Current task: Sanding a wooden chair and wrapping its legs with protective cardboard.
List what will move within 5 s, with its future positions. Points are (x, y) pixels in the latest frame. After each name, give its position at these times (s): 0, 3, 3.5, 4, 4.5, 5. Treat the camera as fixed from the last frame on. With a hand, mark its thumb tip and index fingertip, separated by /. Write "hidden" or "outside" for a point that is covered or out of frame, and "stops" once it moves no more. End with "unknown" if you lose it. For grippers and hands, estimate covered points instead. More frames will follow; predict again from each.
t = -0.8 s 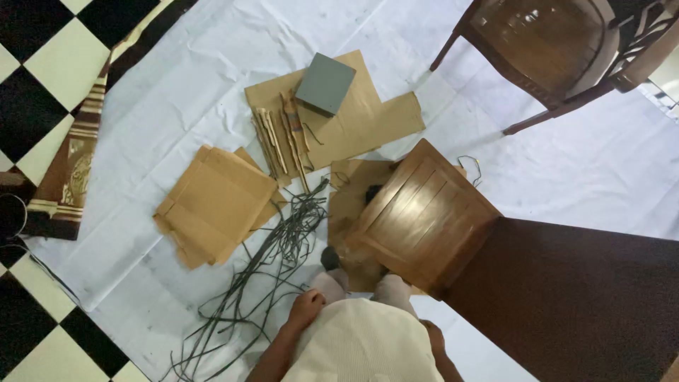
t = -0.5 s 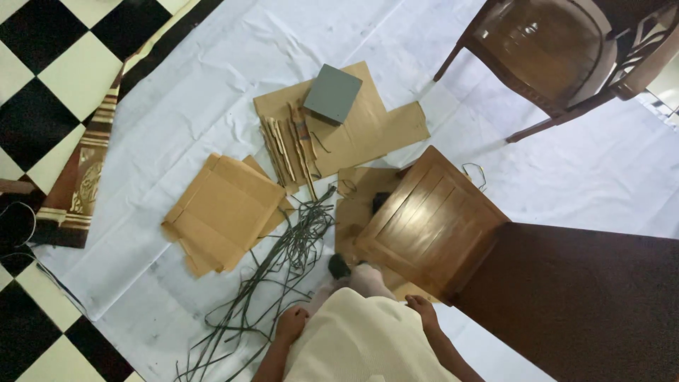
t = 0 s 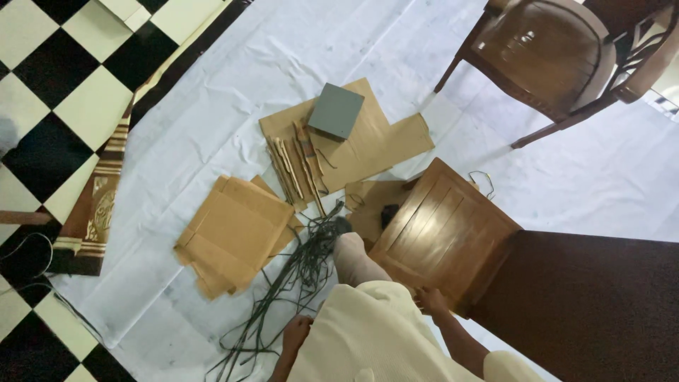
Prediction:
high-backed wooden chair: (465, 244) (465, 244) (465, 244) (465, 244) (464, 223) (448, 219)

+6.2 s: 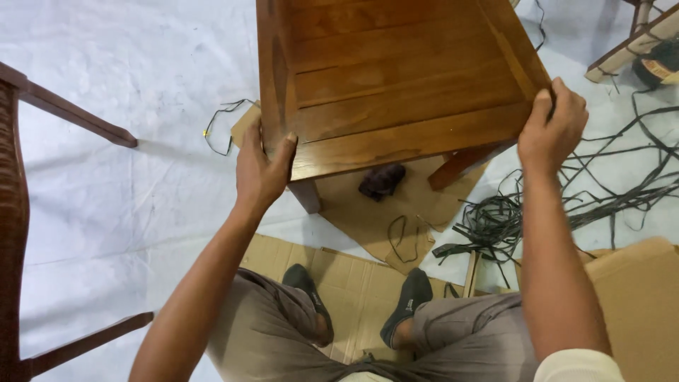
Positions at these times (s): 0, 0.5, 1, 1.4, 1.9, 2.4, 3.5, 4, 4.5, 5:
dark folded sanding pad: (382, 181) (382, 181) (375, 218) (355, 235) (429, 226) (444, 154) (555, 151) (459, 210) (560, 131) (462, 60)
left hand: (290, 136)/(266, 122) (329, 166)/(306, 131) (324, 175)/(302, 142) (319, 159)/(300, 127) (315, 154)/(295, 124) (302, 150)/(286, 123) (351, 178)/(334, 134) (352, 177)/(337, 134) (353, 182)/(337, 139) (354, 188)/(341, 145)
right hand: (538, 96)/(552, 83) (399, 204)/(415, 191) (376, 221)/(382, 202) (370, 234)/(367, 228) (480, 161)/(472, 141) (413, 140)/(443, 95) (491, 129)/(507, 95) (373, 180)/(398, 126) (488, 114)/(507, 84) (386, 186)/(383, 134)

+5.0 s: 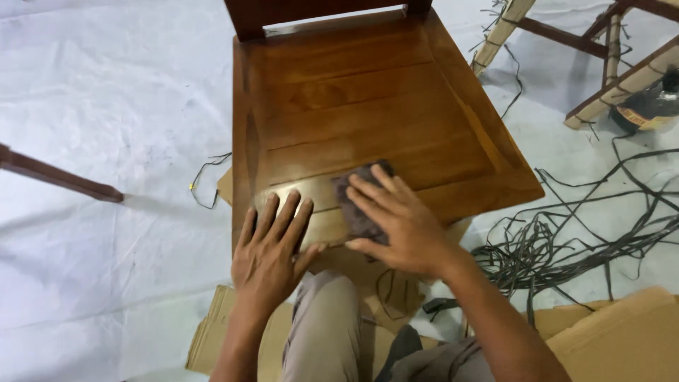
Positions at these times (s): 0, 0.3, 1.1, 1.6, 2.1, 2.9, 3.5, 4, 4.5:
dark folded sanding pad: (366, 199) (489, 151) (444, 160) (462, 168) (328, 155) (294, 154) (464, 125) (459, 114) (367, 95)
left hand: (320, 246)/(307, 201) (328, 258)/(310, 212) (319, 281)/(301, 240) (305, 241)/(288, 205) (308, 232)/(272, 182) (327, 234)/(289, 179) (343, 218)/(321, 179) (368, 172)/(350, 136) (342, 157)/(321, 133)
right hand: (351, 247)/(350, 191) (453, 167)/(480, 130) (421, 187)/(434, 149) (432, 181)/(460, 150) (306, 182)/(319, 144) (289, 190)/(276, 158) (441, 142)/(455, 112) (434, 127)/(452, 99) (347, 114)/(357, 85)

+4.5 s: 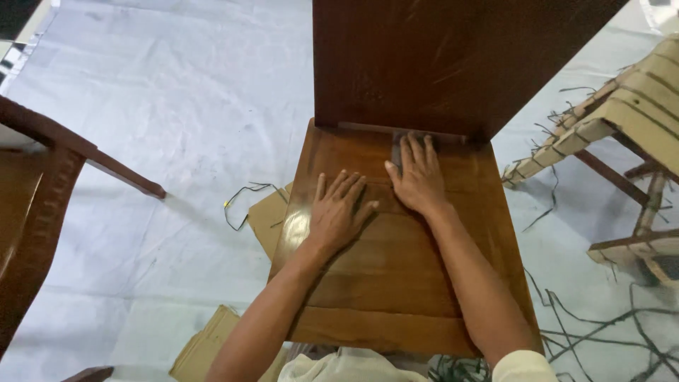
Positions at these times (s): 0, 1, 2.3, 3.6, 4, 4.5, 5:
dark folded sanding pad: (412, 151) (457, 162) (311, 163) (508, 143) (471, 114) (474, 61) (388, 73)
left hand: (376, 205)/(363, 178) (368, 211)/(358, 177) (347, 197)/(336, 168) (394, 171)/(387, 149) (400, 176)/(392, 152) (400, 177)/(391, 154) (406, 182)/(395, 155)
right hand: (389, 164)/(405, 139) (437, 178)/(448, 149) (306, 199)/(294, 168) (517, 139)/(518, 120) (440, 130)/(471, 103) (435, 79)/(468, 44) (377, 107)/(361, 87)

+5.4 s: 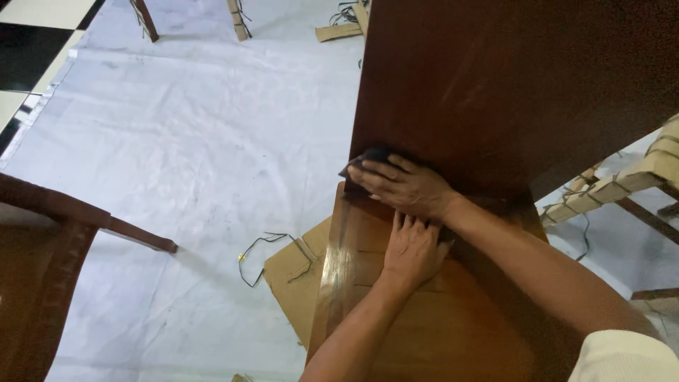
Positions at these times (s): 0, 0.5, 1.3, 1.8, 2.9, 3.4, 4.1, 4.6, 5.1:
dark folded sanding pad: (371, 170) (424, 71) (468, 78) (537, 69) (583, 86) (572, 82) outside (541, 14) (437, 45)
left hand: (452, 239)/(440, 210) (451, 241)/(439, 213) (446, 243)/(435, 215) (442, 242)/(433, 215) (435, 245)/(426, 221) (435, 245)/(426, 222) (434, 243)/(425, 219) (436, 242)/(427, 217) (437, 240)/(427, 214)
right hand: (371, 189)/(353, 169) (391, 118)/(392, 73) (436, 123)/(439, 77) (480, 103)/(519, 54) (525, 109)/(562, 74) (526, 105)/(562, 70) outside unknown

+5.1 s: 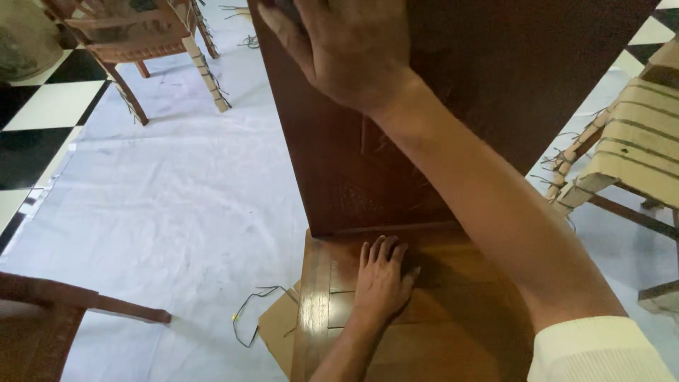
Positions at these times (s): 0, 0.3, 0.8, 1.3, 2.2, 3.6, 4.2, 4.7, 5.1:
dark folded sanding pad: (357, 92) (307, 116) (437, 52) (492, 93) (432, 229) (456, 279) (461, 300) (450, 312) (435, 295)
left hand: (417, 269)/(403, 244) (416, 268)/(403, 243) (417, 267)/(404, 242) (416, 265)/(402, 240) (387, 245)/(383, 238) (375, 344)/(364, 307) (347, 373)/(337, 347) outside/(350, 353) outside/(354, 346)

